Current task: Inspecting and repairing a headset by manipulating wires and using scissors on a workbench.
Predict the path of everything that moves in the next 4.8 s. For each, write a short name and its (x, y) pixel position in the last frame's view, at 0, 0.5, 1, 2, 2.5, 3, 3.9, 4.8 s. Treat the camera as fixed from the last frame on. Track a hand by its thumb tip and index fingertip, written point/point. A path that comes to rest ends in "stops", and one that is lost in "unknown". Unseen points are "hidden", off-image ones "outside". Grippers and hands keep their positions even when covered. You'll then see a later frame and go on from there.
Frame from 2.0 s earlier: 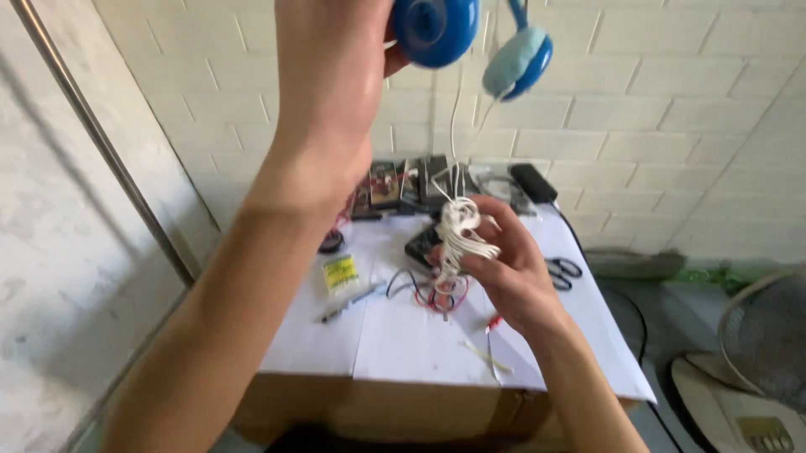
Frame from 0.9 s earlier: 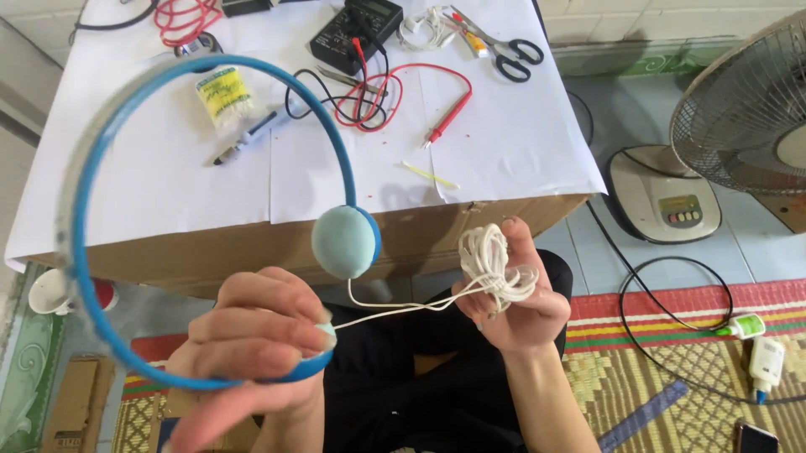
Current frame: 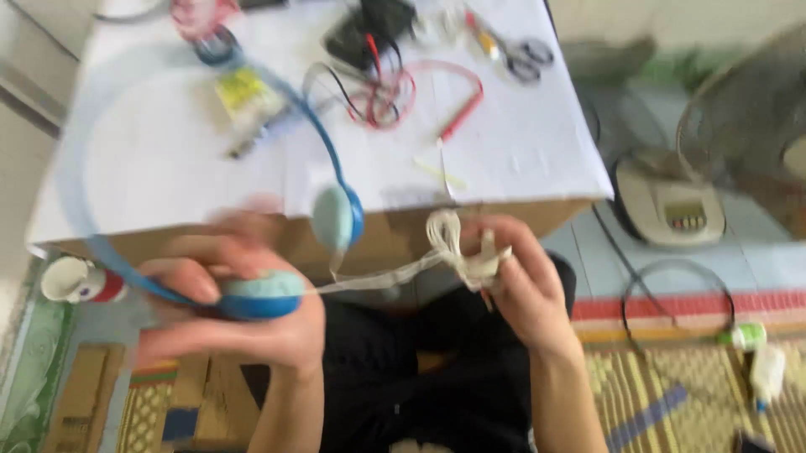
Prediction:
blue headphones with white cable: (233, 208) (328, 222) (330, 268) (325, 280) (339, 281) (324, 278) (321, 290) (303, 267)
left hand: (146, 371)/(210, 279) (458, 296)/(399, 192) (395, 318)/(385, 283) (404, 323)/(385, 279) (405, 326)/(402, 277) (421, 321)/(389, 274) (444, 329)/(436, 303) (432, 363)/(409, 322)
right hand: (505, 259)/(480, 227) (458, 271)/(421, 211) (437, 299)/(450, 218) (461, 302)/(499, 200) (475, 285)/(496, 202) (473, 280)/(486, 219) (492, 336)/(505, 329) (478, 342)/(487, 320)

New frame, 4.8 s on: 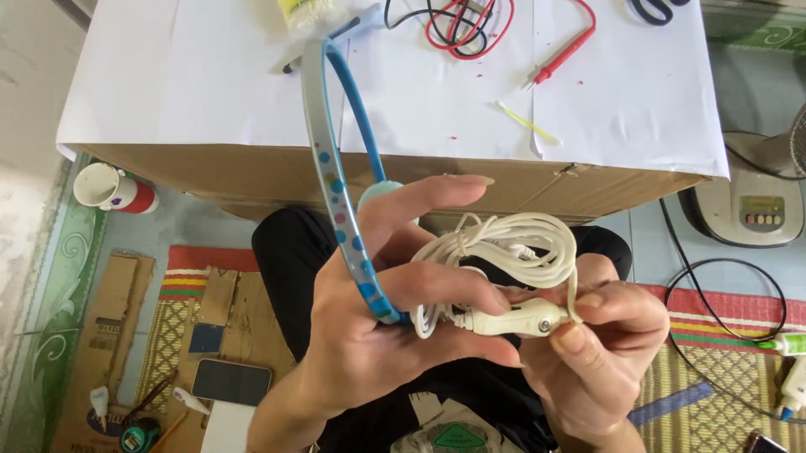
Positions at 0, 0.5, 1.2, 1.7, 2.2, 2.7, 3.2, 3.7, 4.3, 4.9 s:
blue headphones with white cable: (359, 214) (364, 213) (352, 209) (354, 210) (350, 209) (319, 228) (390, 233) (362, 249) (395, 254) (361, 251)
left hand: (521, 358)/(496, 303) (515, 358)/(496, 303) (514, 351)/(481, 300) (513, 362)/(489, 307) (512, 365)/(484, 304) (514, 346)/(482, 309) (498, 321)/(485, 285) (499, 319)/(489, 288) (507, 358)/(496, 317) (514, 322)/(493, 285)
right hand: (566, 333)/(588, 311) (561, 328)/(572, 302) (559, 321)/(568, 299) (556, 326)/(566, 304) (555, 327)/(564, 304) (546, 328)/(566, 300) (544, 305)/(568, 289) (554, 299)/(561, 255) (536, 336)/(561, 325) (528, 327)/(561, 294)

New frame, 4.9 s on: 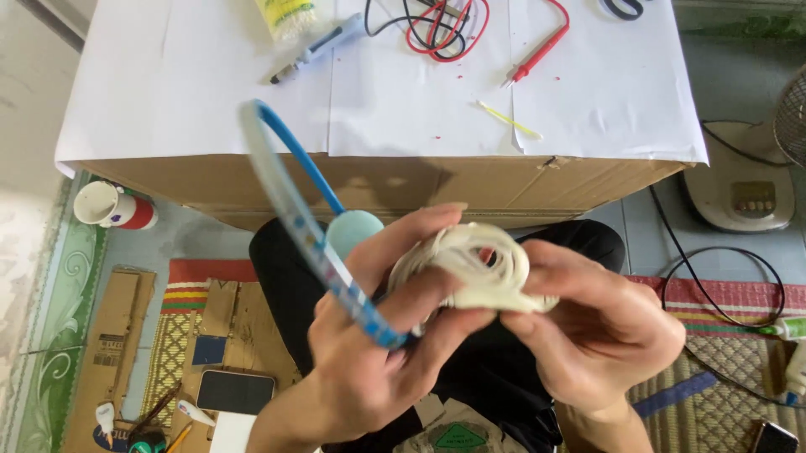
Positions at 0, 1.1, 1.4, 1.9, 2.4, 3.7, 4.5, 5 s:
blue headphones with white cable: (340, 245) (400, 250) (400, 246) (406, 249) (405, 251) (398, 251) (386, 273) (378, 275)
left hand: (487, 305)/(462, 269) (485, 326)/(486, 301) (489, 321)/(491, 287) (490, 331)/(495, 300) (496, 330)/(499, 303) (463, 318)/(470, 301) (471, 364)/(477, 319) (480, 374)/(471, 336)
right hand: (507, 313)/(536, 279) (536, 322)/(525, 290) (530, 316)/(523, 290) (545, 345)/(541, 302) (542, 330)/(540, 295) (509, 324)/(505, 300) (538, 364)/(530, 339) (542, 377)/(535, 340)

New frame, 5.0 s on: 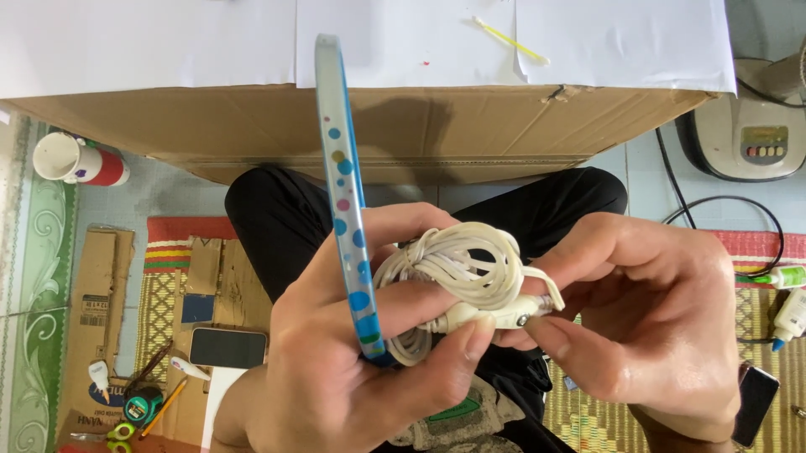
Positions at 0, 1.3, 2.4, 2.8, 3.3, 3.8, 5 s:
blue headphones with white cable: (359, 226) (387, 209) (336, 174) (380, 238) (543, 161) (580, 151) (688, 216)
left hand: (480, 344)/(470, 300) (463, 292)/(471, 268) (392, 213)/(375, 125) (524, 254)/(426, 251) (317, 410)/(237, 211) (496, 280)/(448, 168) (568, 329)/(611, 188)
right hand: (548, 342)/(543, 302) (583, 195)/(565, 203) (577, 202)/(586, 164) (458, 283)/(459, 237) (648, 210)/(587, 149) (555, 273)/(565, 190) (579, 276)/(565, 227)

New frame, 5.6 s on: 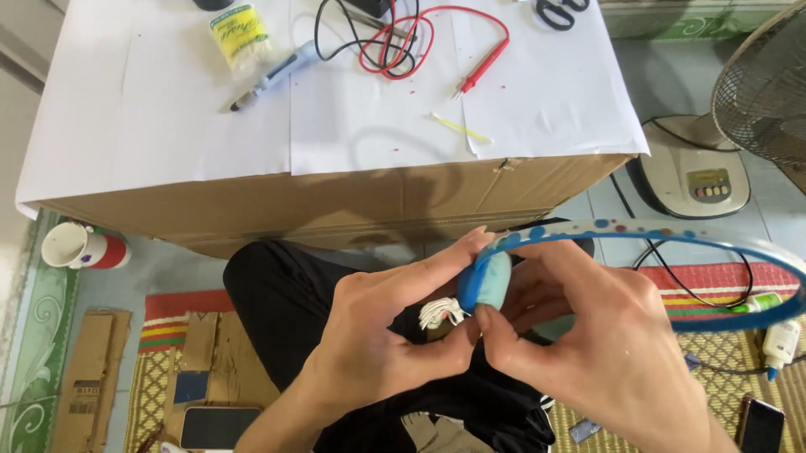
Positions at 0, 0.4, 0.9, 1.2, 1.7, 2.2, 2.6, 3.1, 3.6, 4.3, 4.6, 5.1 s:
blue headphones with white cable: (579, 274) (568, 253) (513, 289) (468, 228) (419, 166) (422, 189) (440, 250) outside outside outside outside outside
left hand: (466, 337)/(476, 239) (471, 331)/(474, 243) (419, 341)/(440, 258) (379, 293)/(376, 200) (364, 208)/(335, 138) (361, 257)/(352, 161) (356, 225)/(393, 210) outside outside outside outside outside
right hand: (491, 326)/(511, 274) (493, 320)/(487, 267) (464, 317)/(467, 258) (400, 270)/(407, 249) (376, 217)/(377, 206) (390, 236)/(397, 228) (397, 270)/(390, 222) outside outside outside outside outside

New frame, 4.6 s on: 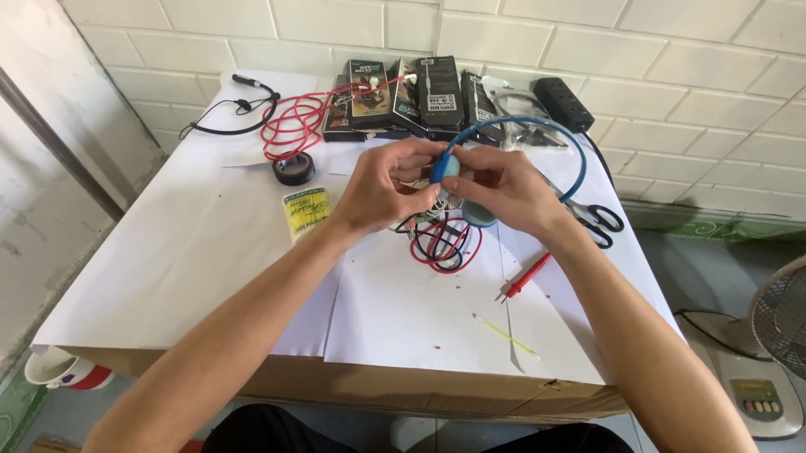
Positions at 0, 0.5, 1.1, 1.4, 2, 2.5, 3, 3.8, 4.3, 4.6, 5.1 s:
blue headphones with white cable: (501, 170) (497, 171) (505, 183) (501, 184) (494, 194) (491, 175) (493, 150) (469, 119) (479, 134) (485, 138) (496, 148)
black-handled scissors: (586, 216) (586, 216) (586, 216) (586, 216) (586, 216) (586, 216) (578, 221) (574, 331) (470, 287) (476, 288) (493, 294)
left hand: (440, 193)/(449, 148) (453, 190)/(448, 149) (446, 201)/(462, 175) (435, 204)/(449, 178) (445, 218)/(462, 156) (433, 190)/(448, 150) (424, 201)/(428, 155) (419, 183)/(432, 106) (425, 169)/(451, 152) (430, 186)/(451, 169) (435, 197)/(449, 192)
right hand: (449, 191)/(448, 156) (454, 190)/(441, 157) (442, 198)/(441, 175) (438, 206)/(440, 171) (456, 188)/(456, 191) (600, 253)/(605, 235) (591, 241)/(606, 230) (618, 426)/(567, 350) (453, 324)/(501, 340) (461, 328)/(508, 349) (459, 331)/(518, 371)

